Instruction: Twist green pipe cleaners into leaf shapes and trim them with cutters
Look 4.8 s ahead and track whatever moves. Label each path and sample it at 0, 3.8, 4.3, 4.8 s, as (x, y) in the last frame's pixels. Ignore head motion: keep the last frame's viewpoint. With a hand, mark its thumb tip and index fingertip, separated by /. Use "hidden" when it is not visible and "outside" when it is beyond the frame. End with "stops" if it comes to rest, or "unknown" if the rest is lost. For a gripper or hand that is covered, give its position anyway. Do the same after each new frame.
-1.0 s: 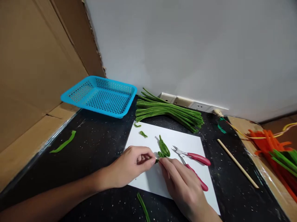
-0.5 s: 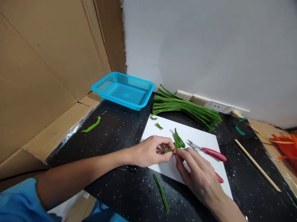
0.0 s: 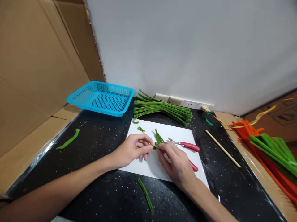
small green pipe cleaner piece: (155, 147) (149, 146) (153, 147) (153, 146)
right hand: (159, 149)/(156, 151) (155, 153)/(152, 156) (160, 149)/(156, 154) (158, 150)/(154, 149)

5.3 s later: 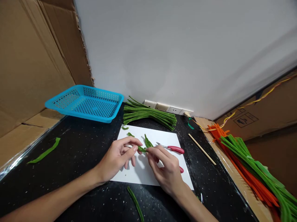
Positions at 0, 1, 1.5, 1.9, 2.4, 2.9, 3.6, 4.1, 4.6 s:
small green pipe cleaner piece: (142, 149) (144, 154) (143, 155) (142, 153) (142, 151) (145, 154) (143, 156) stops
left hand: (141, 146)/(142, 147) (145, 152)/(143, 159) (146, 151)/(141, 162) (145, 148)/(138, 160) (144, 145)/(138, 158) (145, 157)/(144, 158) (142, 158)/(139, 164) (142, 156)/(141, 160) (144, 157)/(141, 161)
right hand: (149, 155)/(143, 154) (146, 153)/(144, 160) (147, 155)/(142, 164) (145, 154)/(142, 164) (144, 154)/(140, 162) (145, 155)/(151, 168) (145, 158)/(144, 164) (145, 158)/(143, 163) (144, 157)/(144, 167)

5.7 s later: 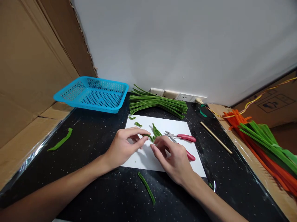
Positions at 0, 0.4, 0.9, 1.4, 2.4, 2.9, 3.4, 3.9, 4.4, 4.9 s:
small green pipe cleaner piece: (150, 138) (133, 128) (131, 125) stops
green pipe cleaner leaf: (155, 135) (155, 135) (155, 135) (146, 144) (148, 141) (147, 144) (148, 144) (144, 149) (146, 147) (145, 141)
left hand: (147, 137)/(151, 134) (133, 126)/(135, 124) (126, 121)/(133, 122) (141, 143)/(149, 138) (149, 138)/(149, 128) (151, 142)/(150, 132) (153, 142)/(152, 139) (151, 147)/(150, 143) (153, 141)/(153, 141) (149, 132)/(151, 136)
right hand: (153, 146)/(154, 147) (154, 147)/(153, 152) (163, 137)/(161, 140) (153, 148)/(148, 142) (153, 143)/(152, 143) (151, 144)/(152, 155) (151, 147)/(151, 153) (149, 147)/(152, 153) (153, 144)/(152, 147) (154, 142)/(153, 143)

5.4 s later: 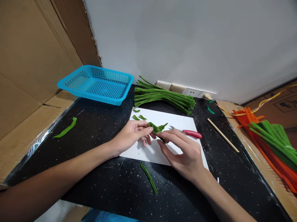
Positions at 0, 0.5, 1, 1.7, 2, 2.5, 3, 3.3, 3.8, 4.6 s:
green pipe cleaner leaf: (155, 130) (155, 137) (153, 142) (154, 143) (154, 142) (147, 137) (148, 143) (149, 145) (149, 147) (150, 150)
green pipe cleaner leaf: (161, 128) (161, 128) (161, 128) (161, 128) (161, 128) (155, 131) (159, 130) (162, 134) (160, 135) (158, 139)
left hand: (159, 129)/(154, 135) (158, 132)/(155, 134) (157, 136)/(157, 131) (156, 140)/(154, 133) (156, 139)/(152, 130) (152, 129)/(149, 128) (162, 134)/(159, 133) (161, 134)/(158, 137) (161, 135)/(156, 136) (162, 139)/(156, 137)
right hand: (162, 140)/(156, 136) (158, 137)/(157, 138) (153, 140)/(156, 144) (154, 144)/(157, 150) (153, 142)/(157, 149) (159, 132)/(157, 133) (161, 130)/(158, 129) (157, 133)/(157, 137) (157, 133)/(159, 143) (153, 140)/(158, 147)

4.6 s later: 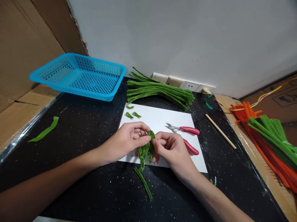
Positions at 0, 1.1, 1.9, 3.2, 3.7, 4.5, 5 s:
green pipe cleaner leaf: (143, 153) (151, 147) (151, 145) (153, 143) (152, 143) (155, 137) (154, 137)
green pipe cleaner leaf: (151, 144) (151, 144) (153, 142) (153, 140) (152, 139) (156, 134) (156, 134)
left hand: (157, 140)/(150, 136) (155, 136)/(151, 138) (155, 136)/(149, 138) (154, 138)/(151, 131) (153, 136)/(151, 131) (157, 146)/(150, 148) (156, 147)/(152, 148)
right hand: (146, 142)/(152, 149) (147, 138)/(153, 151) (150, 137)/(152, 143) (150, 137)/(152, 140) (151, 136)/(153, 138) (156, 133)/(158, 135) (155, 133)/(157, 135)

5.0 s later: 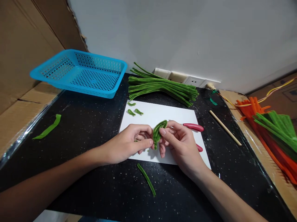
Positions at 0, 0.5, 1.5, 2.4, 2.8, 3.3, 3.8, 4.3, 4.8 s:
green pipe cleaner leaf: (159, 131) (160, 130) (157, 131) (156, 131) (153, 133) (158, 130) (159, 131) (162, 131) (161, 132)
left hand: (159, 145)/(155, 145) (158, 144)/(154, 147) (161, 142)/(154, 137) (158, 136)/(154, 123) (156, 131)/(156, 127) (159, 131)/(153, 131) (162, 137)/(156, 138) (162, 138)/(160, 143) (163, 139)/(156, 146)
right hand: (159, 130)/(161, 132) (158, 131)/(163, 132) (152, 136)/(157, 146) (155, 135)/(152, 132) (152, 145)/(152, 135) (164, 129)/(163, 129) (168, 125)/(165, 128) (165, 127)/(164, 140) (168, 124)/(165, 137)

